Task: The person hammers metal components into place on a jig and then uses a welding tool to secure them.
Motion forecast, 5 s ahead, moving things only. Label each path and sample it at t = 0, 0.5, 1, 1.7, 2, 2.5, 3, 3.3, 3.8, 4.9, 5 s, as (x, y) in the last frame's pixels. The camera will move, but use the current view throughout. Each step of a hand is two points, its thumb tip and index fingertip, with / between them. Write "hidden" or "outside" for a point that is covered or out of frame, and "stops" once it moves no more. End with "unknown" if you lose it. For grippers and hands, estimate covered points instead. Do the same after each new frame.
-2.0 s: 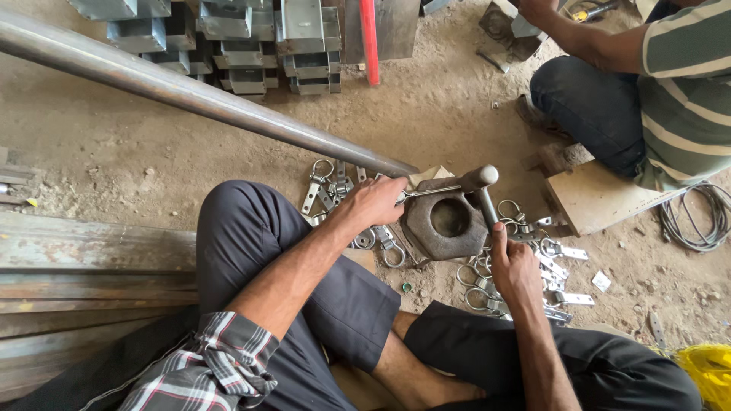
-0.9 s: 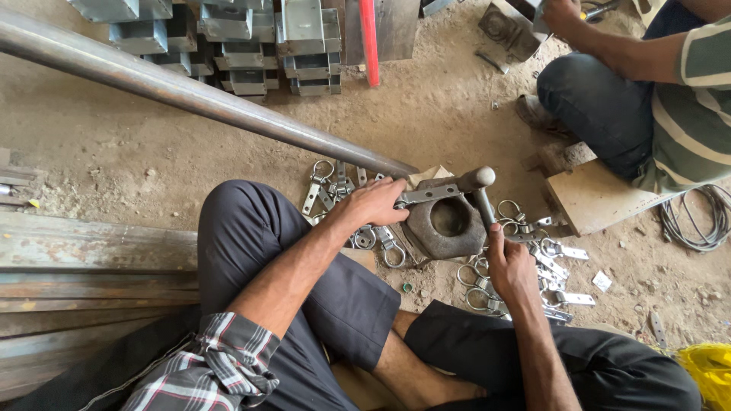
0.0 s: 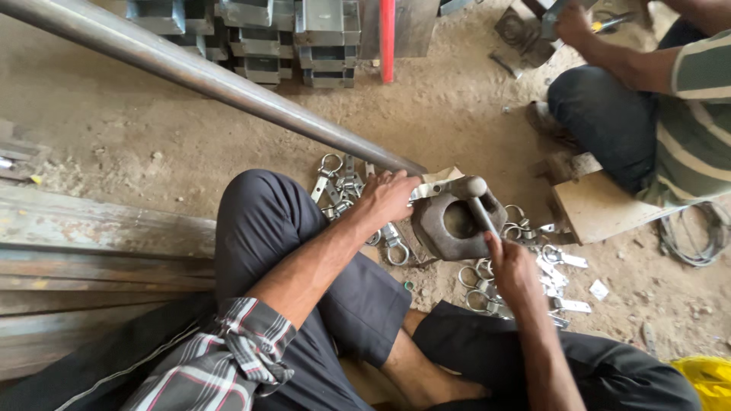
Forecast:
steel hammer: (480, 212) (506, 204) (500, 205) (494, 209) (491, 211) (492, 211) (492, 211) (490, 213) (498, 213) (508, 234) (511, 238)
metal latch strap with ring: (427, 190) (433, 190) (432, 189) (428, 182) (436, 164) (441, 166) (448, 171) (447, 167) hidden hidden hidden
left hand: (406, 210)/(412, 186) (407, 207)/(410, 191) (401, 210)/(406, 189) (413, 205)/(411, 180) (425, 188)/(424, 178) (433, 191)/(429, 173) (433, 185)/(434, 171) (429, 179)/(433, 166) (393, 171)/(391, 148) (442, 232)/(483, 192) (440, 233)/(479, 194)
right hand: (493, 237)/(492, 265) (518, 228)/(509, 257) (518, 232)/(513, 264) (512, 234)/(509, 272) (508, 234)/(500, 271) (507, 233)/(502, 274) (508, 235)/(499, 273) (506, 235)/(498, 275) (513, 231)/(508, 270) (559, 229)/(545, 236) (533, 242)/(527, 247)

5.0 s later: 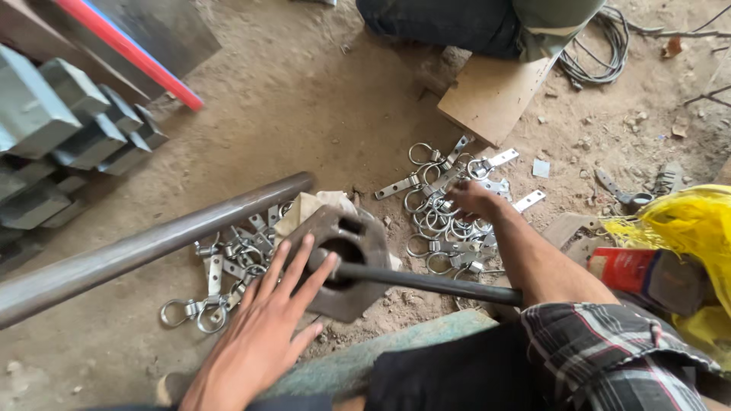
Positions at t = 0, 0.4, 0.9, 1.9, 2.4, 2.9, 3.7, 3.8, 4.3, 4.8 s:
steel hammer: (400, 279) (385, 300) (373, 297) (330, 402) (352, 308) (357, 285) (347, 280) (345, 282) (360, 291) (371, 281)
metal latch strap with ring: hidden hidden hidden (215, 292) (232, 285) (278, 281) (280, 271) (273, 275) (224, 269) (223, 251)
left hand: (319, 330)/(332, 252) (308, 337)/(319, 269) (295, 310)/(309, 267) (222, 301)/(246, 285) (242, 306)/(251, 296) (269, 321)/(256, 294) (259, 305)/(255, 273) (243, 297)/(246, 269) (240, 297)/(240, 287) (256, 283)/(239, 283)
right hand: (449, 193)/(448, 198) (468, 191)/(461, 187) (421, 220)/(417, 206) outside/(305, 378) (373, 327)/(398, 313) (388, 316)/(412, 313) (372, 307)/(400, 317) (375, 310)/(399, 318) (371, 323)/(402, 320) (386, 322)/(424, 323)

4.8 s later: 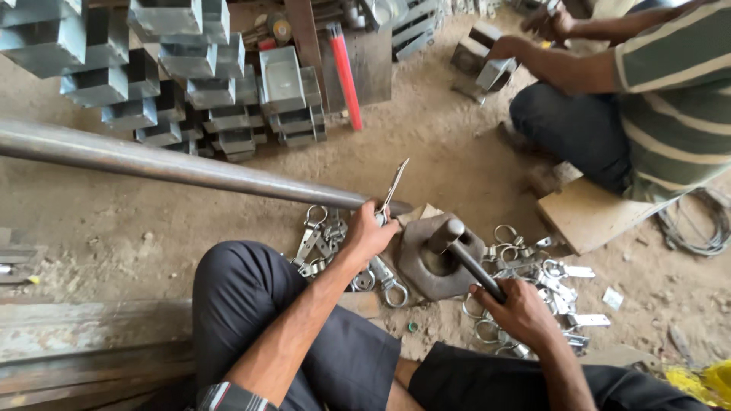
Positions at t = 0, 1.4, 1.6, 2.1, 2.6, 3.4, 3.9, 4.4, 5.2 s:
steel hammer: (472, 264) (469, 281) (465, 277) (465, 277) (469, 275) (467, 275) (464, 273) (462, 274) (462, 268)
metal latch strap with ring: (389, 193) (410, 212) (406, 211) (385, 200) (396, 209) (413, 230) (413, 232) (410, 234) (389, 243)
left hand: (398, 224)/(385, 220) (405, 239)/(395, 221) (399, 242)/(394, 226) (396, 233)/(397, 205) (393, 241)/(382, 222) (383, 264)/(391, 224) (379, 270)/(382, 223) (376, 271)/(378, 234) (365, 277)/(365, 244)
right hand: (474, 296)/(499, 317) (455, 303)/(482, 257) (452, 301)/(485, 250) (459, 289)/(487, 298) (465, 280)/(487, 286) (482, 270)/(501, 266) (474, 277)/(493, 301) (468, 276)/(489, 303) (459, 273)/(483, 290)

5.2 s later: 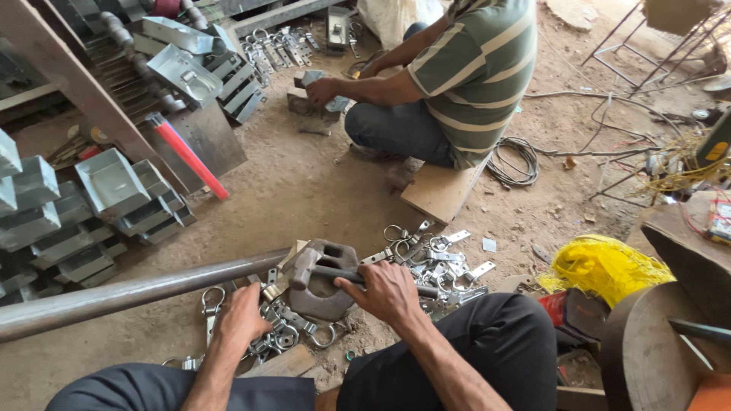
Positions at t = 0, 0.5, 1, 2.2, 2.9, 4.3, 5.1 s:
steel hammer: (340, 274) (337, 257) (351, 239) (347, 251) (354, 239) (370, 233) (369, 236)
metal latch strap with ring: (281, 282) (278, 277) (294, 269) (289, 272) (294, 274) (290, 238) (270, 242)
left hand: (270, 325)/(258, 294) (265, 311)/(255, 280) (266, 301)/(263, 286) (263, 291)/(263, 281) (261, 291)/(263, 285) (304, 282)/(294, 267) (294, 280)/(288, 281)
right hand: (336, 281)/(367, 284) (343, 269)/(367, 282) (358, 255)/(373, 279) (360, 261)/(386, 275) (374, 248)/(398, 270) (367, 247)/(370, 260) (365, 248)/(380, 268)

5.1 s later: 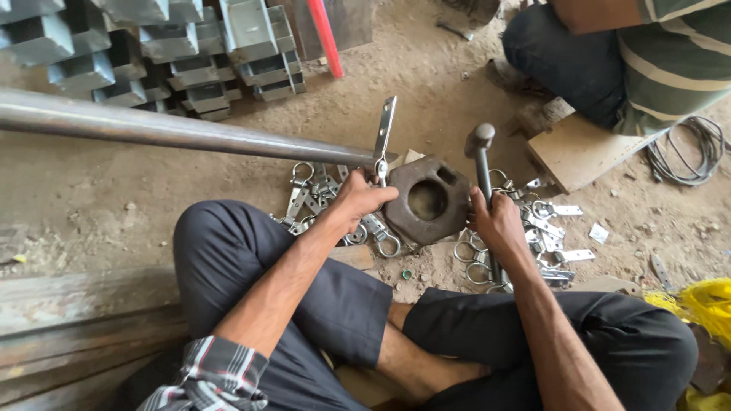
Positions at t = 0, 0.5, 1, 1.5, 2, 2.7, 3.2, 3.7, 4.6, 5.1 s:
steel hammer: (484, 180) (469, 188) (480, 180) (472, 152) (471, 158) (472, 177) (475, 186) (481, 193) (485, 191) (444, 184)
metal latch strap with ring: (383, 146) (376, 169) (376, 164) (355, 159) (356, 160) (365, 166) (364, 163) (360, 161) (385, 163) (381, 173)
hexagonal iron anvil block: (426, 201) (425, 206) (428, 201) (419, 174) (422, 178) (425, 188) (424, 191) (421, 186) (422, 193) (422, 193)
left hand: (392, 194)/(385, 192) (392, 201)/(390, 204) (396, 199)/(394, 197) (385, 171)/(382, 175) (387, 178)/(383, 181) (390, 185)/(387, 189) (393, 183)/(390, 186) (388, 179)/(382, 177) (354, 201)/(353, 162) (349, 199)/(354, 164)
right hand: (475, 191)/(480, 217) (458, 199)/(483, 218) (465, 197)/(472, 217) (456, 165)/(467, 186) (459, 175)/(470, 198) (460, 181)/(471, 214) (463, 192)/(469, 219) (460, 202)/(459, 223) (482, 201)/(469, 217) (444, 208)/(456, 212)

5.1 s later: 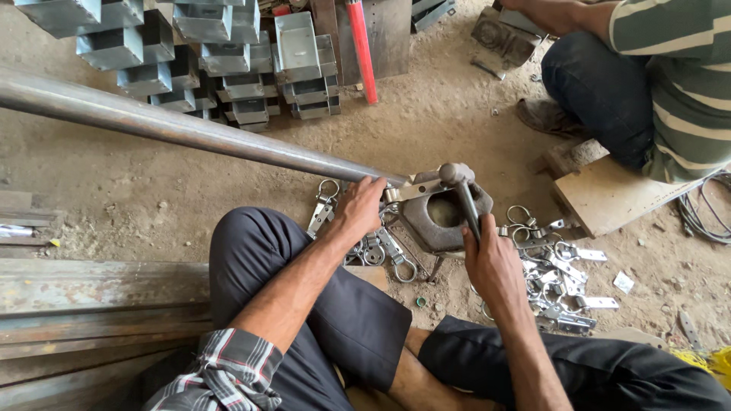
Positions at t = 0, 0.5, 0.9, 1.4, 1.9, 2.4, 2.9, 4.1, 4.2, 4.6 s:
steel hammer: (467, 205) (478, 200) (459, 208) (461, 208) (457, 196) (463, 197) (450, 200) (510, 178) (513, 176) (455, 200)
metal latch strap with ring: (404, 192) (413, 191) (408, 192) (406, 190) (410, 193) (411, 191) (407, 192) (420, 189) (421, 189) (409, 188)
right hand: (466, 228)/(477, 234) (476, 227)/(479, 229) (457, 237)/(466, 241) (468, 237)/(472, 209) (465, 236)/(462, 213) (468, 235)/(473, 207) (456, 242)/(455, 208) (505, 223)/(522, 193) (506, 225)/(519, 194) (468, 240)/(468, 208)

